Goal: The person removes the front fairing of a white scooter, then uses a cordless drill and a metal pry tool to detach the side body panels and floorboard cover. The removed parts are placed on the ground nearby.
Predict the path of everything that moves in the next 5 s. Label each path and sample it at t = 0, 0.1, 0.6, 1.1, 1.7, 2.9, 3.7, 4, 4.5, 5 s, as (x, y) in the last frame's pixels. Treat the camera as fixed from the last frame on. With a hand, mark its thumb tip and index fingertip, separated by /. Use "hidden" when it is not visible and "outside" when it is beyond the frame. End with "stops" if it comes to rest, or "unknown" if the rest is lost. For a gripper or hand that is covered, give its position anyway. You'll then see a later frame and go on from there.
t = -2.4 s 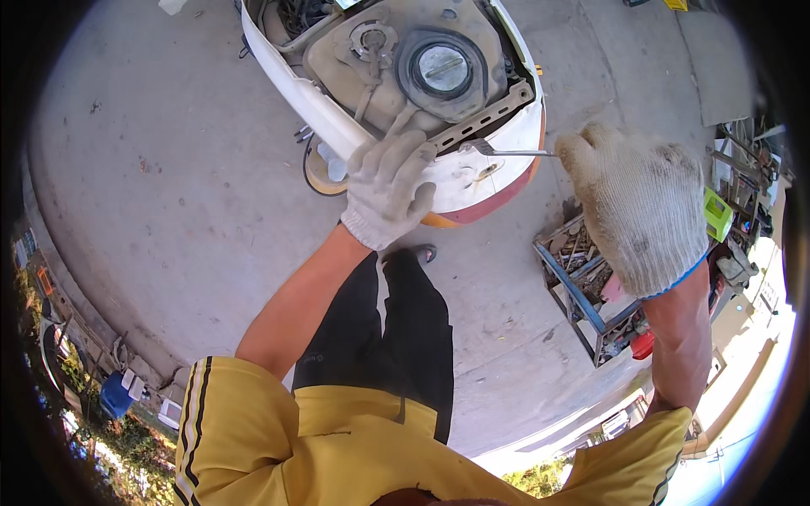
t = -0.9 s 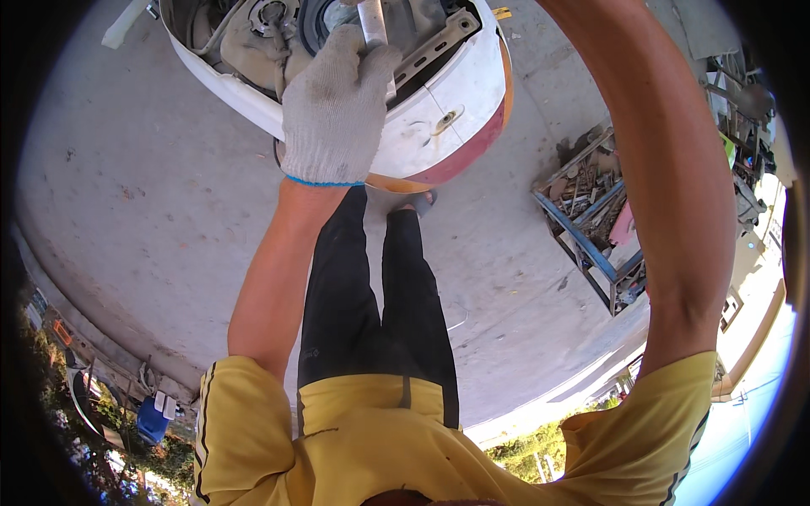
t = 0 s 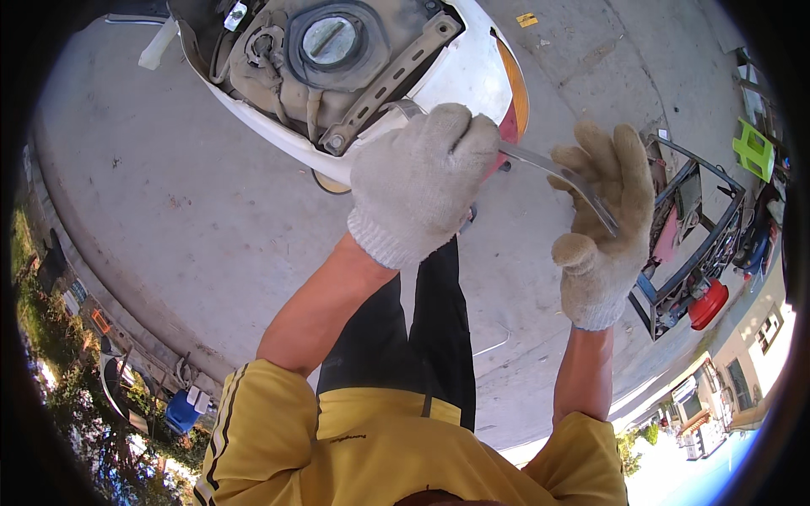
metal forked pry tool: (509, 149) (535, 185) (514, 168) (506, 145) (508, 137) (507, 134) (504, 102) (500, 95) (397, 19) (431, 179)
white scooter side body panel: (297, 149) (297, 149) (313, 150) (298, 144) (283, 134) (287, 138) (285, 136) (278, 136) (267, 144) (264, 140)
left hand: (461, 163)/(483, 137) (492, 195)/(513, 176) (402, 186)/(402, 156) (380, 170)/(362, 128) (357, 154)/(353, 136) (360, 149)/(366, 125) (358, 144)/(364, 130) (360, 142)/(366, 130) (380, 142)/(376, 128) (381, 148)/(371, 135)
right hand: (564, 262)/(622, 128) (607, 253)/(632, 160) (514, 173)/(510, 165) (502, 158)/(505, 149) (501, 142)/(497, 137) (507, 146)/(505, 134) (500, 109)/(486, 101) (498, 99)/(484, 89) outside (349, 163)/(364, 154)

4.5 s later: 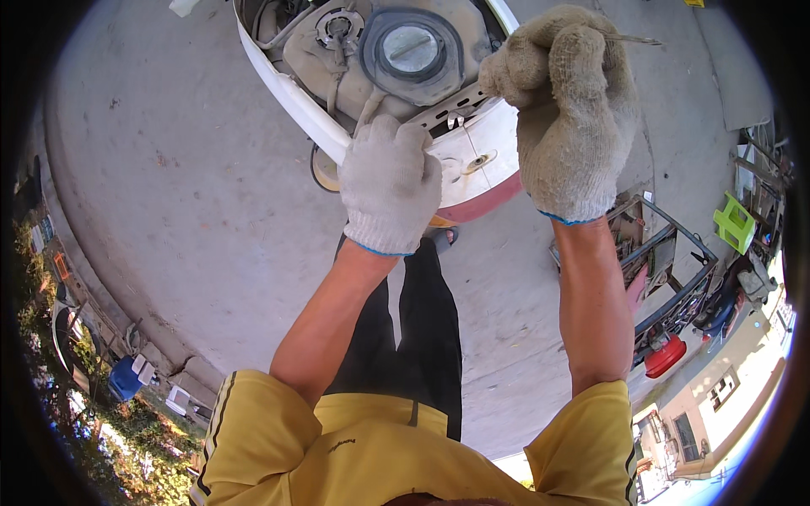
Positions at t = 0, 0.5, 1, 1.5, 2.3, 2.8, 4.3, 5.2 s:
metal forked pry tool: (532, 73) (487, 207) (329, 87) (329, 85) (322, 92) (322, 130) (301, 155) (539, 56)
white scooter side body panel: (314, 124) (312, 119) (410, 157) (409, 158) (402, 171) (421, 176) (396, 177) (420, 188)
left hand: (419, 155)/(420, 141) (418, 160)/(414, 147) (380, 165)/(362, 136) (366, 167)/(338, 129) (326, 197)/(294, 153) (330, 168)/(312, 126) (368, 194)/(355, 165) (387, 176)/(370, 153)
right hand: (589, 50)/(552, 34) (418, 172)/(431, 168) (334, 89)/(346, 83) (351, 86)/(352, 90) (346, 104)/(347, 103) (336, 101)/(348, 116) (317, 117)/(331, 120) (532, 91)/(532, 80)

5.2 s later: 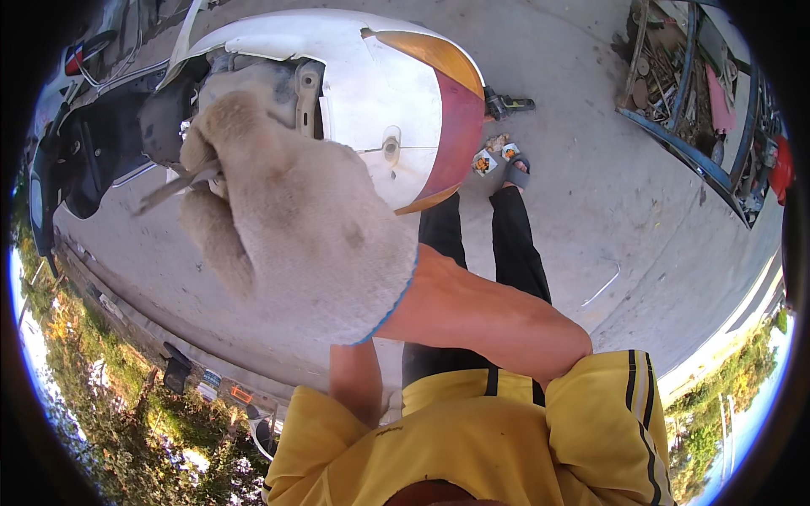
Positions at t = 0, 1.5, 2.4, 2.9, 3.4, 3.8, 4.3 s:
metal forked pry tool: (200, 175) (467, 157) (459, 164) (450, 176) (484, 164) (467, 191) (450, 145)
white scooter side body panel: (399, 187) (359, 195) (353, 198) stops
left hand: (363, 203)/(336, 199) (328, 189)/(313, 207) (322, 190)/(308, 208) (325, 187)/(306, 203) (316, 186)/(302, 204) (315, 192)/(302, 204) (319, 193)/(306, 204)
right hand: (222, 194)/(234, 162) (479, 167)/(471, 151) (463, 178)/(464, 167) (452, 187)/(455, 188) (478, 172)/(476, 165) (454, 182)/(444, 172) (438, 153)/(422, 153)

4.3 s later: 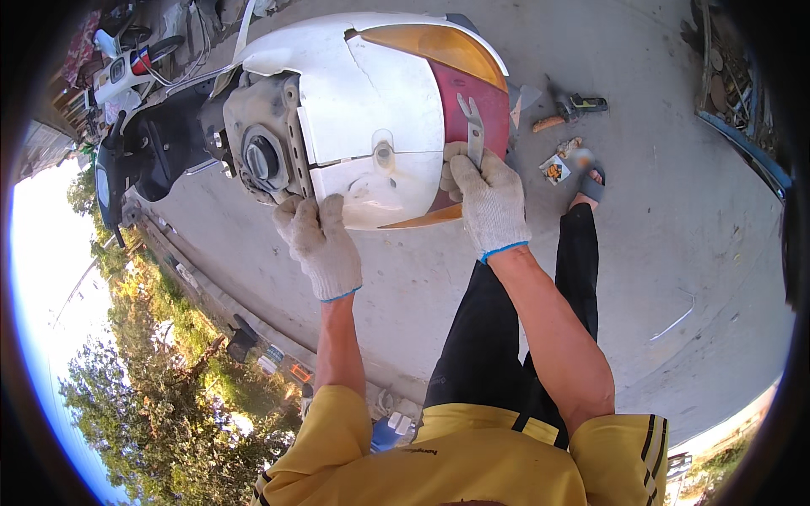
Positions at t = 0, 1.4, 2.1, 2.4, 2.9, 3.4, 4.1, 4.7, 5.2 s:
metal forked pry tool: (476, 152) (476, 202) (473, 189) (470, 185) (511, 182) (490, 167) (518, 172) stops
white scooter side body panel: (364, 206) (371, 222) (397, 234) (375, 214) (384, 195) (366, 212) (384, 177) (358, 176) (320, 292)
left hand: (334, 205)/(325, 215) (364, 214)/(383, 200) (371, 209)/(380, 194) (381, 197)/(391, 187) (412, 188)/(425, 173) (415, 175)/(413, 150) (416, 189)/(409, 163) (385, 166)/(381, 147) (364, 233)/(353, 207)
right hand: (460, 162)/(446, 162) (459, 204)/(444, 187) (449, 195)/(431, 185) (460, 186)/(445, 180) (509, 192)/(509, 184) (494, 174)/(492, 172) (447, 192)/(445, 169) (401, 197)/(409, 153) (389, 243)/(376, 228)

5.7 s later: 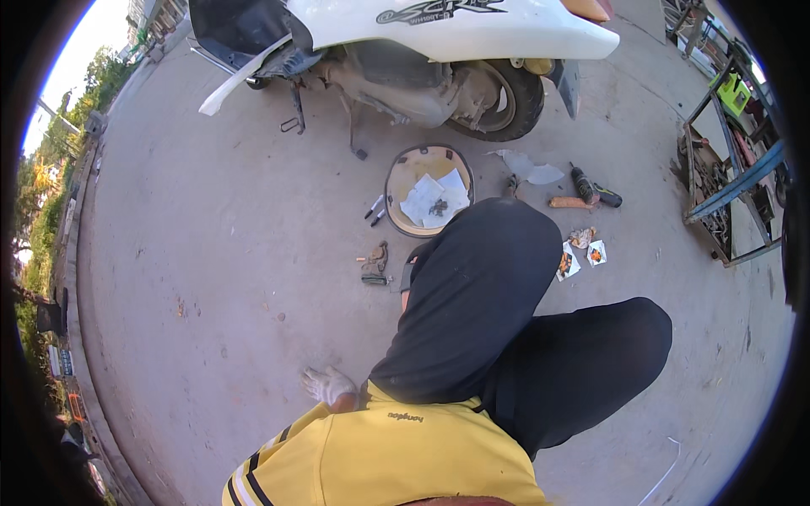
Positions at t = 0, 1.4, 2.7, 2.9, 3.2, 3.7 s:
white scooter side body panel: (449, 25) (449, 25) outside (447, 14) (456, 34) (425, 4)
left hand: (357, 374)/(348, 363) (317, 309)/(308, 314) outside outside outside outside
right hand: (580, 388)/(595, 380) (554, 263)/(553, 264) (637, 94)/(630, 99) (607, 17)/(612, 22) (569, 7)/(590, 11) outside

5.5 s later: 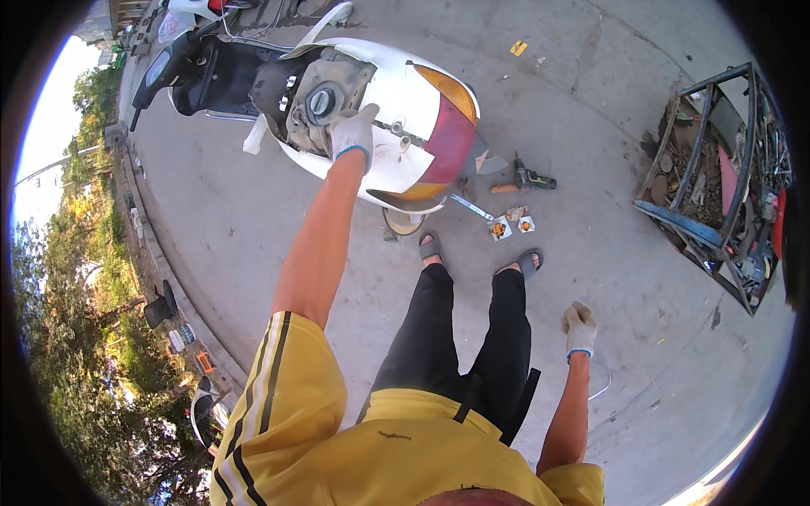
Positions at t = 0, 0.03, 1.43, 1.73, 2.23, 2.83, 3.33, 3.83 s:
white scooter side body panel: (354, 180) (358, 179) (377, 168) (377, 168) (377, 168) (377, 168) (377, 168) hidden
left hand: (374, 110)/(360, 115) (373, 110)/(359, 115) (356, 138)/(347, 125) (418, 209)/(421, 200) (484, 232)/(478, 222) (487, 144)/(481, 158) (481, 149)/(485, 173) (486, 150)/(473, 168)
right hand: (570, 309)/(571, 303) (574, 311)/(576, 306) (556, 264)/(549, 276) (584, 250)/(578, 269) (678, 224)/(674, 227) (628, 97)/(628, 103) outside/(497, 1) (448, 27)/(452, 31)

